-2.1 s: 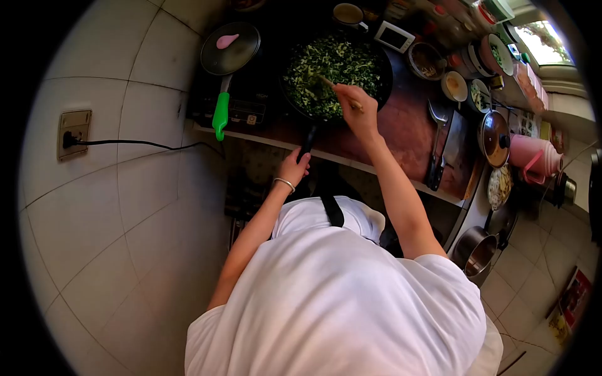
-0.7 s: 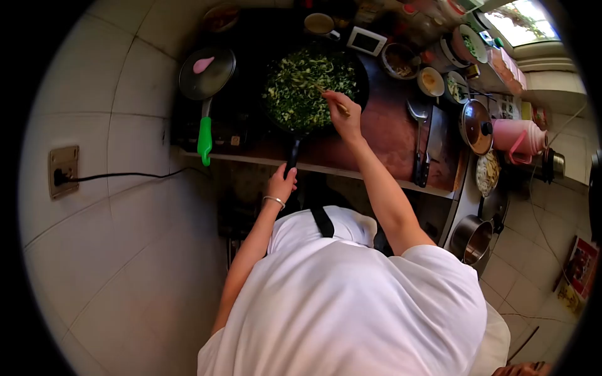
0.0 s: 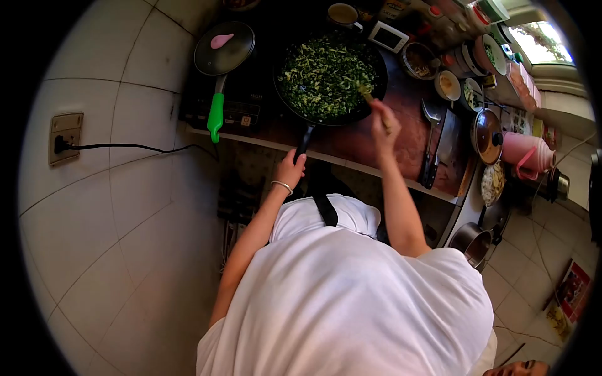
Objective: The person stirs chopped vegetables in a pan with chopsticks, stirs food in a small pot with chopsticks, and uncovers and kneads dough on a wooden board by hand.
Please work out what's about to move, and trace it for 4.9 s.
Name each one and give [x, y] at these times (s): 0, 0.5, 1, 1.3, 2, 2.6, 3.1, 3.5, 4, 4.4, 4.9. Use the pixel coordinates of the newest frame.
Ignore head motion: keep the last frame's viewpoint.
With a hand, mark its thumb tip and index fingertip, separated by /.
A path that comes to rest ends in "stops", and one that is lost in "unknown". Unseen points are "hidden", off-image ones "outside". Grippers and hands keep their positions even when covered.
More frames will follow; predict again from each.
pair of wooden chopsticks: [374, 105] [338, 108] [341, 69] [351, 49] [374, 61] [337, 77] [317, 108] [306, 133] [350, 136] [397, 103] [328, 114]
right hand: [376, 107]/[374, 102] [340, 107]/[336, 103] [341, 67]/[337, 63] [353, 51]/[350, 47] [376, 59]/[371, 55] [337, 79]/[335, 75] [316, 108]/[313, 104] [309, 141]/[303, 137] [354, 141]/[351, 136] [399, 106]/[397, 101] [333, 115]/[328, 111]

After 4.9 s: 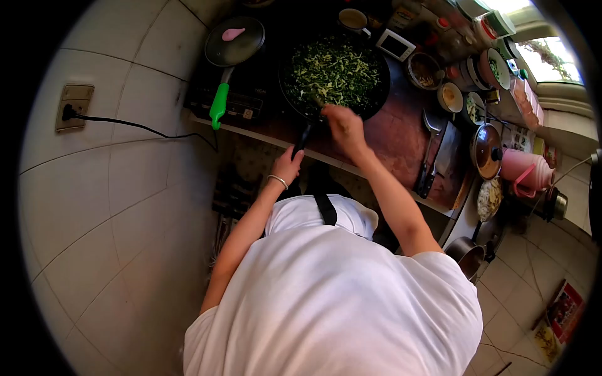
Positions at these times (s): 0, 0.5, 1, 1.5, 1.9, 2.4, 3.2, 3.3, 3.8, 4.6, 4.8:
pair of wooden chopsticks: [327, 113] [350, 87] [358, 78] [354, 107] [356, 67] [352, 107] [357, 102] [339, 115] [358, 83] [343, 108] [343, 108]
small green vegetable scrap: hidden hidden hidden [281, 128] [286, 138] [291, 142] [292, 163] [288, 160] [278, 143] [267, 145] [284, 164]
left hand: [302, 151]/[299, 150] [302, 152]/[299, 152] [278, 129]/[274, 119] [279, 139]/[276, 132] [287, 145]/[283, 147] [289, 149]/[288, 150] [286, 169]/[281, 169] [285, 168]/[279, 168] [281, 149]/[279, 153] [271, 153]/[267, 152] [281, 174]/[278, 171]
right hand: [332, 114]/[328, 109] [350, 86]/[347, 81] [357, 77]/[356, 72] [352, 105]/[350, 100] [356, 64]/[352, 60] [348, 107]/[343, 105] [360, 106]/[359, 100] [344, 119]/[341, 115] [361, 84]/[358, 80] [345, 121]/[334, 111] [282, 174]/[285, 171]

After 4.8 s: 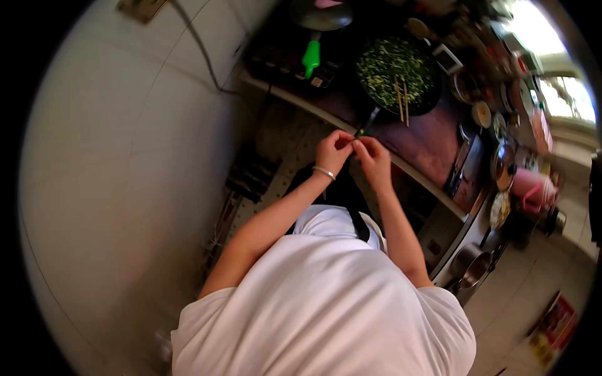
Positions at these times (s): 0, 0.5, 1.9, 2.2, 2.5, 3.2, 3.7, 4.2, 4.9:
small green vegetable scrap: [358, 134] [398, 232] outside outside hidden hidden hidden hidden hidden
left hand: [353, 143]/[350, 140] [374, 237]/[375, 230] [318, 355]/[318, 353] [312, 348]/[313, 345] [299, 362]/[299, 360] [270, 349]/[270, 345] [252, 335]/[250, 330] [276, 303]/[280, 294] [343, 146]/[340, 140]
right hand: [356, 143]/[357, 141] [393, 238]/[393, 237] outside outside outside [279, 366]/[278, 364] [302, 350]/[304, 346] [317, 298]/[317, 288] [413, 155]/[425, 136]

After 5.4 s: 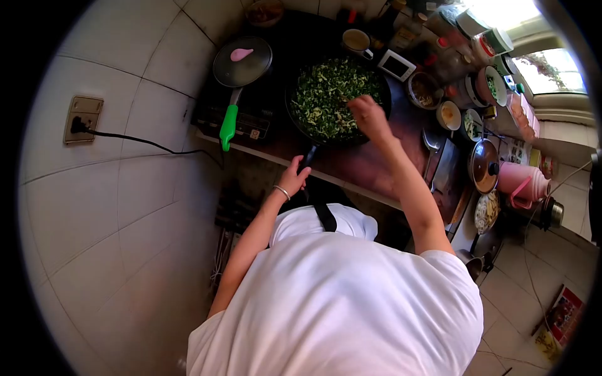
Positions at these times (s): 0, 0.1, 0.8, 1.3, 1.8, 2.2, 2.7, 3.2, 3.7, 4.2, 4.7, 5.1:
pair of wooden chopsticks: [359, 106] [370, 100] [326, 107] [340, 113] [374, 102] [356, 127] [388, 109] [367, 154] [335, 151] [333, 108] [338, 121] [369, 106]
left hand: [310, 169]/[304, 158] [304, 169]/[300, 158] [296, 167]/[294, 155] [296, 167]/[293, 154] [298, 166]/[292, 156] [300, 167]/[293, 157] [307, 169]/[300, 161] [310, 172]/[307, 166] [312, 173]/[307, 168] [305, 174]/[300, 165] stops
right hand: [351, 111]/[351, 107] [370, 99]/[368, 95] [327, 112]/[324, 108] [341, 116]/[338, 112] [375, 99]/[373, 95] [356, 130]/[356, 125] [388, 108]/[387, 103] [367, 156]/[366, 152] [337, 155]/[336, 151] [332, 108]/[331, 104] [340, 126]/[339, 121] [371, 106]/[370, 103]

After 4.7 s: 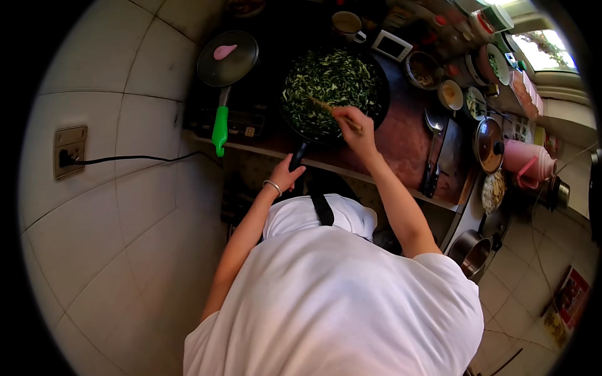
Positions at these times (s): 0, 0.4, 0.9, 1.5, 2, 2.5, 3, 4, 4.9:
black frying pan of chopped greens: [334, 93] [333, 94] [335, 92] [335, 93] [335, 96] [337, 95] [334, 95] [332, 105] [335, 107]
pair of wooden chopsticks: [335, 113] [366, 93] [324, 129] [351, 117] [380, 107] [351, 134] [339, 114] [325, 95] [401, 80]
left hand: [305, 168]/[301, 162] [305, 168]/[301, 163] [305, 169]/[301, 163] [305, 167]/[302, 161] [306, 168]/[302, 163] [311, 167]/[308, 167] [307, 168]/[303, 167] [292, 181]/[291, 176] [295, 179]/[293, 175]
right hand: [338, 117]/[336, 112] [369, 92]/[367, 89] [327, 136]/[326, 132] [350, 119]/[349, 115] [381, 106]/[380, 102] [351, 132]/[350, 130] [343, 112]/[339, 110] [330, 98]/[326, 95] [409, 76]/[405, 73]

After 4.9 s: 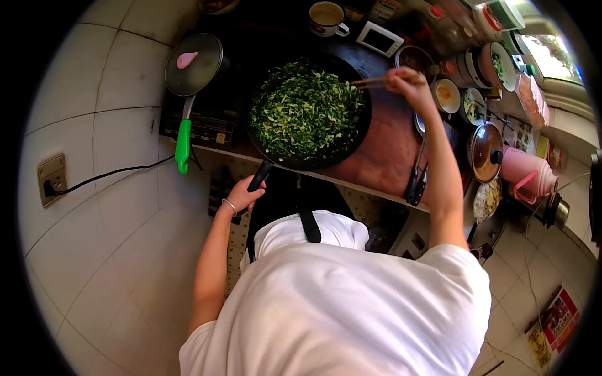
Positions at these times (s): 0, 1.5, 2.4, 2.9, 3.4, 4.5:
black frying pan of chopped greens: [309, 112] [304, 109] [315, 109] [318, 114] stops
pair of wooden chopsticks: [384, 82] [287, 177] [330, 161] [305, 152] [308, 148] hidden
left hand: [264, 191]/[263, 187] [293, 192]/[288, 191] [282, 193]/[281, 188] [291, 193]/[289, 194] stops
right hand: [393, 78]/[388, 74] [292, 179]/[286, 177] [325, 166]/[322, 161] [290, 158]/[285, 157] [293, 154]/[288, 152] [299, 185]/[297, 181]

